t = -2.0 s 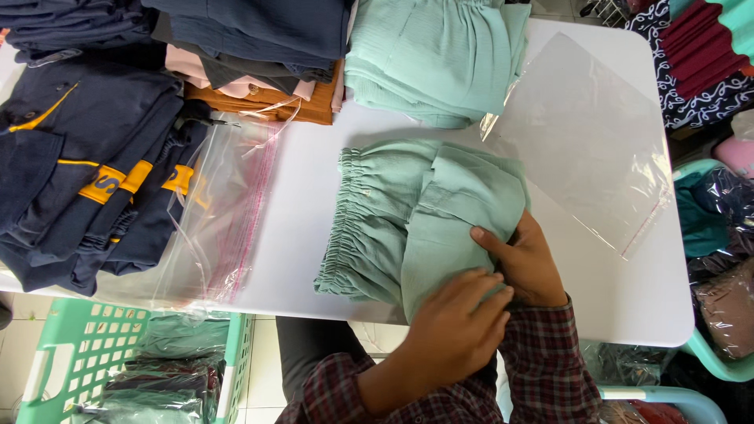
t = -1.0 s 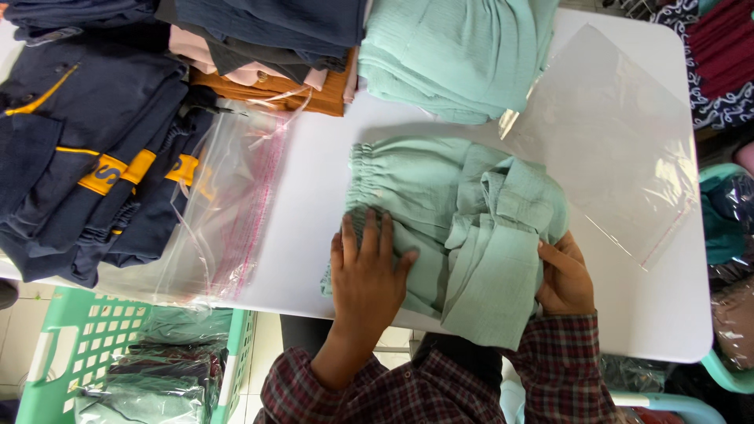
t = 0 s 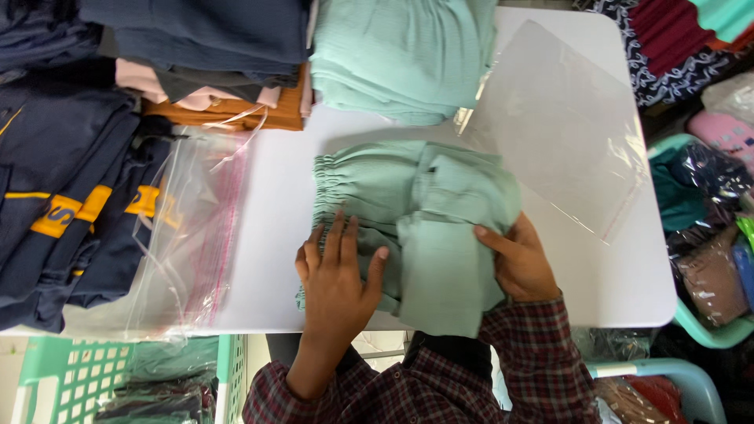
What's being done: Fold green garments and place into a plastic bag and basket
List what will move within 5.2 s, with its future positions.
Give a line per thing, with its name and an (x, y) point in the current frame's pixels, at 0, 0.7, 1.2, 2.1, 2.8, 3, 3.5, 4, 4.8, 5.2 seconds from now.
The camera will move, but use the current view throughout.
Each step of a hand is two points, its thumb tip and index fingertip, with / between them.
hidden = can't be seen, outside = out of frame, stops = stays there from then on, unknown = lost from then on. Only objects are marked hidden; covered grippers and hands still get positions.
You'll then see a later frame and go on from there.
mint green shirt and pants set: (412, 233) (422, 234) (427, 233) (449, 226) (430, 227) (423, 230) (417, 229) (412, 228) (445, 236) (440, 236)
left hand: (388, 252)/(354, 222) (381, 234)/(383, 205) (351, 219)/(304, 201) (400, 214)/(369, 185) (379, 214)/(356, 193) (408, 218)/(405, 202) (537, 244)/(535, 212) (372, 227)/(340, 211) (505, 263)/(466, 226) (509, 268)/(480, 228)
right hand: (480, 227)/(486, 188) (413, 215)/(433, 159) (403, 242)/(393, 186) (427, 267)/(417, 219) (415, 257)/(433, 215) (447, 249)/(476, 207) (587, 242)/(591, 216) (438, 229)/(430, 198) (548, 229)/(540, 215) (555, 236)/(541, 228)

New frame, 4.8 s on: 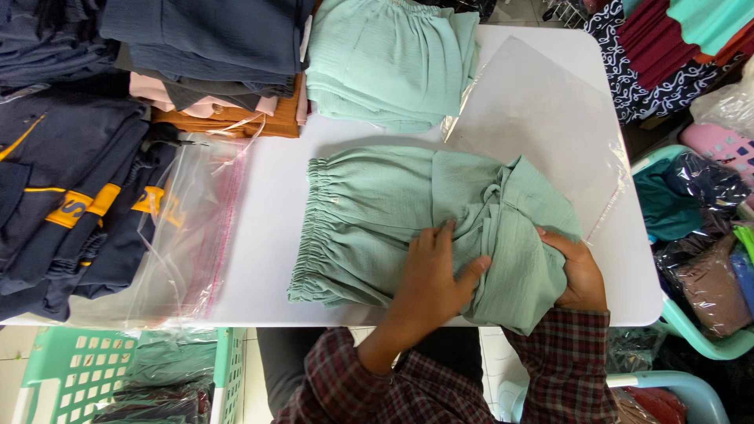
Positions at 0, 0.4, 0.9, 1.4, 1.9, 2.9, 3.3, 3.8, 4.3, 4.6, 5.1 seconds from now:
mint green shirt and pants set: (434, 236) (431, 237) (433, 238) (433, 232) (431, 235) (441, 229) (442, 227) (436, 227) (426, 231) (419, 230) (400, 237)
left hand: (485, 256)/(451, 224) (492, 264)/(465, 226) (525, 272)/(532, 250) (551, 244)/(557, 235) (537, 222)/(548, 215) (536, 201)/(540, 198) (527, 201)/(539, 211) (527, 278)/(537, 274) (447, 241)/(451, 220) (327, 204)/(332, 203) (337, 220)/(336, 197)
right hand: (532, 229)/(525, 216) (541, 237)/(528, 230) (548, 242)/(539, 245) (542, 243)/(536, 243) (508, 260)/(516, 218) (510, 236)/(579, 194) (555, 264)/(569, 199) (546, 257)/(570, 195) (472, 220)/(516, 167) (365, 218)/(362, 166) (474, 229)/(472, 207)

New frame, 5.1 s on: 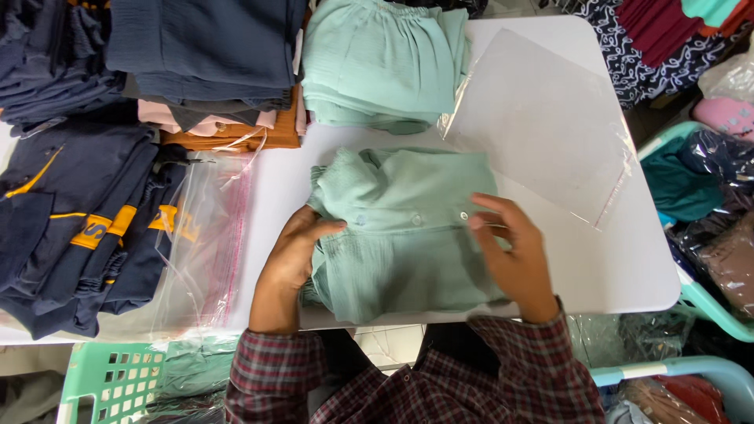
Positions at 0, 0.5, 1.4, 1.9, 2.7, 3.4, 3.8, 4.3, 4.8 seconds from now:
clear plastic bag: (537, 125) (537, 125) (537, 125) (543, 110) (550, 193) (494, 195) (476, 200) (438, 180) (422, 205)
left hand: (340, 221)/(338, 200) (364, 221)/(334, 200) (396, 220)/(375, 184) (469, 223)/(449, 191) (521, 198)/(522, 191) (451, 210)/(434, 128) (426, 160)/(439, 148) (431, 216)/(401, 179) (452, 226)/(455, 203)
right hand: (472, 219)/(469, 198) (474, 218)/(512, 194) (419, 231)/(420, 199) (585, 170)/(589, 174) (535, 216)/(545, 211) (568, 175)/(554, 163) (525, 201)/(544, 151) (544, 202)/(530, 201) (516, 233)/(511, 243)

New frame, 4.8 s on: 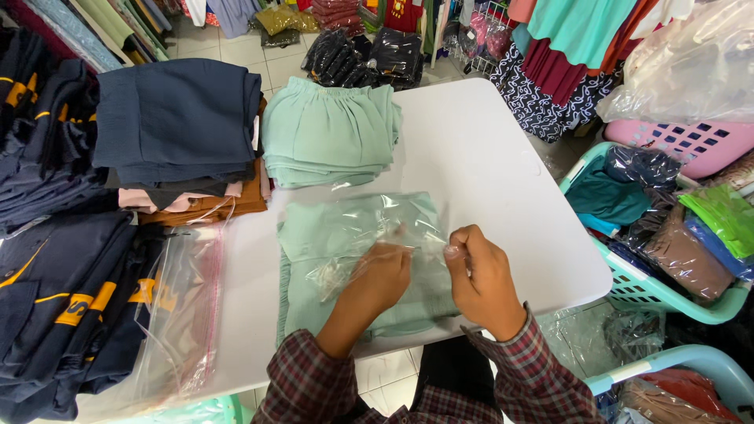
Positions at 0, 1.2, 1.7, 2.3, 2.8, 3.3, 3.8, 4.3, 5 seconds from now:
clear plastic bag: (377, 241) (370, 214) (366, 213) (364, 221) (365, 230) (356, 235) (328, 255) (313, 261) (317, 252)
left hand: (406, 256)/(407, 237) (351, 176)/(359, 159) (349, 169)/(374, 159) (367, 155)/(393, 160) (341, 152)/(363, 130) (330, 158)/(348, 139) (337, 191)/(324, 178) (322, 194)/(266, 190) (306, 195)/(290, 174)
right hand: (452, 249)/(450, 257) (416, 262)/(431, 240) (416, 271)/(417, 262) (405, 287)/(402, 281) (420, 291)/(420, 286) (423, 303)/(415, 292) (424, 301)/(414, 292) (413, 305)/(402, 295) (396, 302)/(392, 295)

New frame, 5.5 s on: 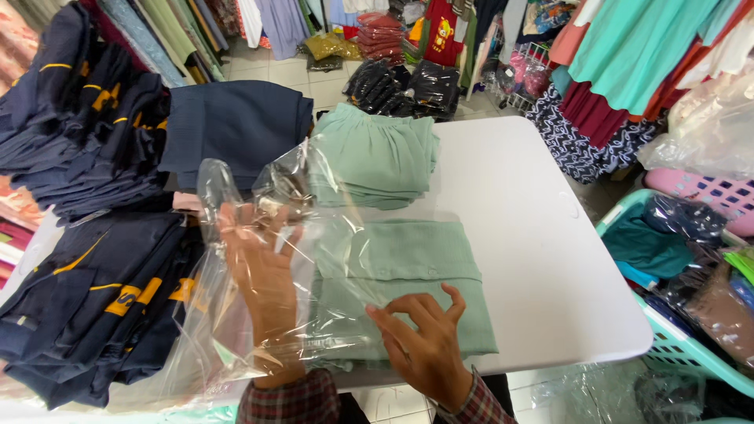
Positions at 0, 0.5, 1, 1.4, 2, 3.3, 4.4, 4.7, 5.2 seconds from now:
mint green shirt and pants set: (398, 292) (398, 292) (398, 292) (395, 288) (439, 295) (454, 291) stops
clear plastic bag: (289, 265) (191, 307) (203, 300) (239, 285) stops
left hand: (245, 230)/(239, 206) (275, 299)/(276, 285) (267, 275)/(298, 285) (363, 254)/(322, 226) (414, 280)/(376, 282) (455, 259)/(432, 243) (427, 261)/(406, 240) (432, 250)/(411, 238) (419, 258)/(417, 244)
right hand: (388, 319)/(368, 311) (296, 298)/(290, 295) (411, 284)/(417, 244) (448, 310)/(476, 304) (481, 248)/(491, 243) (474, 268)/(500, 265) (493, 286)/(508, 263) (502, 289)/(539, 275) (508, 288)/(490, 297)

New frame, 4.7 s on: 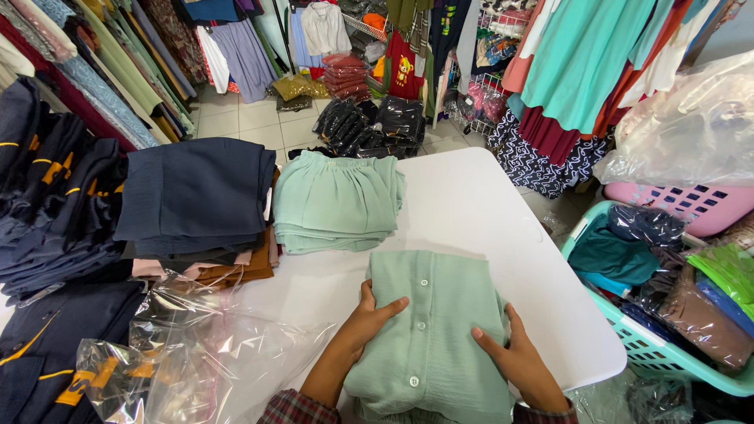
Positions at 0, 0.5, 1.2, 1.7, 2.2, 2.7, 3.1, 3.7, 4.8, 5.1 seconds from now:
mint green shirt and pants set: (430, 334) (431, 336) (435, 340) (441, 341) (437, 333) (443, 334) (454, 340) (435, 347) (442, 316) (478, 339)
clear plastic bag: (198, 359) (198, 359) (198, 359) (198, 359) (198, 359) (198, 359) (198, 359) (198, 359) (196, 389) (280, 343)
left hand: (402, 294)/(382, 281) (390, 304)/(389, 286) (388, 303)/(379, 278) (397, 296)/(395, 275) (384, 286)/(415, 271) (381, 285)/(420, 276) (421, 320)/(422, 262) (393, 332)/(384, 312) (272, 363)/(285, 337) (325, 294)/(331, 283)
right hand: (475, 327)/(510, 306) (480, 326)/(465, 334) (479, 326)/(470, 321) (472, 323)/(482, 290) (421, 314)/(446, 307) (439, 317)/(448, 294) (453, 327)/(437, 292) (411, 334)/(417, 286) (454, 323)/(467, 303) (501, 348)/(489, 330)

